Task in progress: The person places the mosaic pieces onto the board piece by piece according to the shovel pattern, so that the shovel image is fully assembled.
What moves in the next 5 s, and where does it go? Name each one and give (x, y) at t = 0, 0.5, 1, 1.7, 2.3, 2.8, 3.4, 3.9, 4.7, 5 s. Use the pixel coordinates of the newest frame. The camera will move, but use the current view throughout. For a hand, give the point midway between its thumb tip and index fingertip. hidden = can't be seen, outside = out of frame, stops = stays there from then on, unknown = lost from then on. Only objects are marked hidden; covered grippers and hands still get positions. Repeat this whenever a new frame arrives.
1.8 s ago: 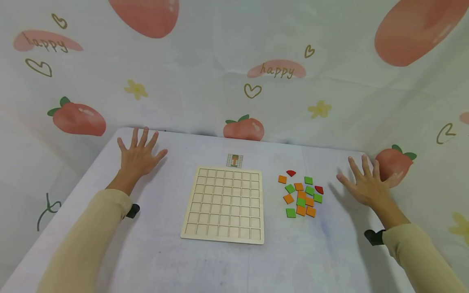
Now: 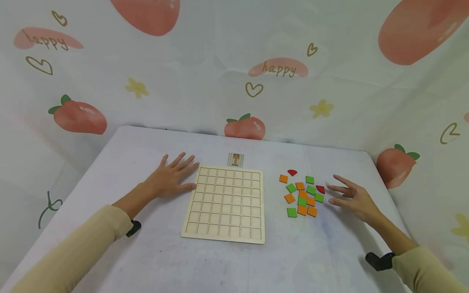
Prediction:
green square tile: (320, 197) (320, 197) (320, 197) (318, 198) (311, 191) (280, 199) (253, 217) (239, 226) (235, 231) (235, 231)
right hand: (331, 188) (325, 194) (324, 195) (322, 196) (312, 189) (282, 201) (253, 217) (239, 227) (234, 233) (234, 233)

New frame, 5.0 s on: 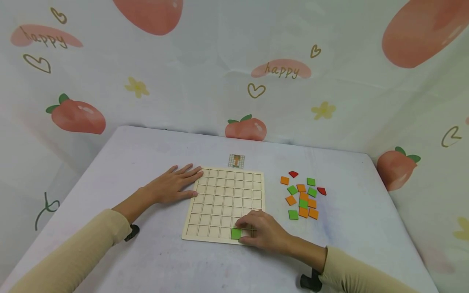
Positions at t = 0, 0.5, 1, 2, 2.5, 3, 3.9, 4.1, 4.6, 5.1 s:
green square tile: (293, 215) (293, 215) (293, 215) (293, 215) (294, 214) (284, 211) (258, 204) (249, 207) (227, 219) (226, 229)
right hand: (235, 236) (236, 235) (267, 219) (296, 214) (295, 214) (286, 212) (260, 205) (250, 207) (226, 221) (224, 230)

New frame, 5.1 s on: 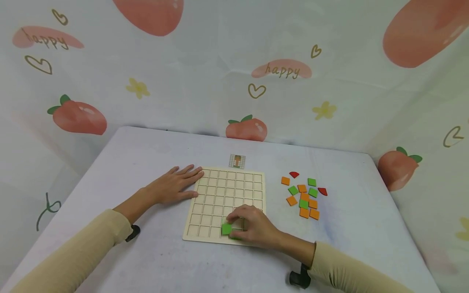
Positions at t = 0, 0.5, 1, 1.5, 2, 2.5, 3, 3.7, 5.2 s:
right hand: (225, 231) (224, 233) (224, 235) (241, 220) (277, 209) (297, 207) (308, 204) (305, 203) (299, 202)

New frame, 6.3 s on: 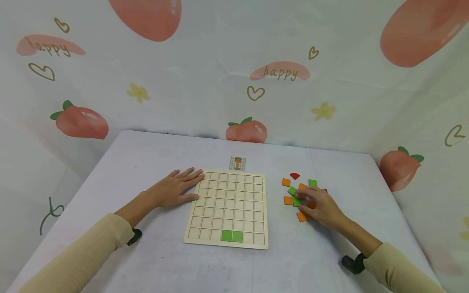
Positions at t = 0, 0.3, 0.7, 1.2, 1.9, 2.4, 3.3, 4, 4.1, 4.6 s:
green square tile: (297, 202) (297, 202) (295, 200) (285, 195) (258, 196) (242, 203) (218, 229) (216, 234) stops
right hand: (296, 203) (296, 202) (295, 199) (284, 194) (257, 194) (241, 202) (215, 231) (211, 236) stops

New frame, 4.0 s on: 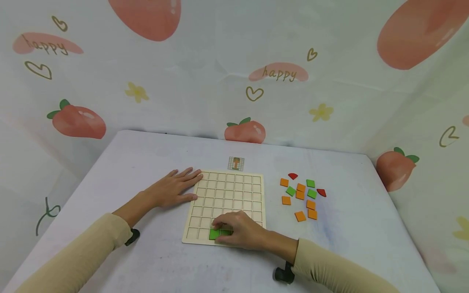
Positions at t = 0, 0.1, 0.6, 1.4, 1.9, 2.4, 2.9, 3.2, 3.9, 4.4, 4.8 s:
right hand: (210, 236) (210, 236) (211, 235) (275, 198) (307, 192) (314, 191) (314, 193) (314, 193) (314, 201) stops

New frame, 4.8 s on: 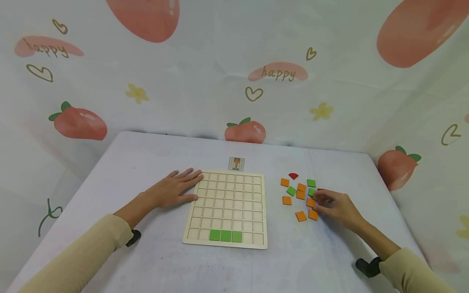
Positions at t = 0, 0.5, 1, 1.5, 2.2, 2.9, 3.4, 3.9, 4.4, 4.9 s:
orange square tile: (311, 203) (306, 197) (286, 197) (262, 202) (235, 219) (226, 225) stops
right hand: (314, 203) (309, 199) (288, 200) (262, 204) (234, 222) (224, 226) (230, 224) (278, 209) (308, 212) (314, 216)

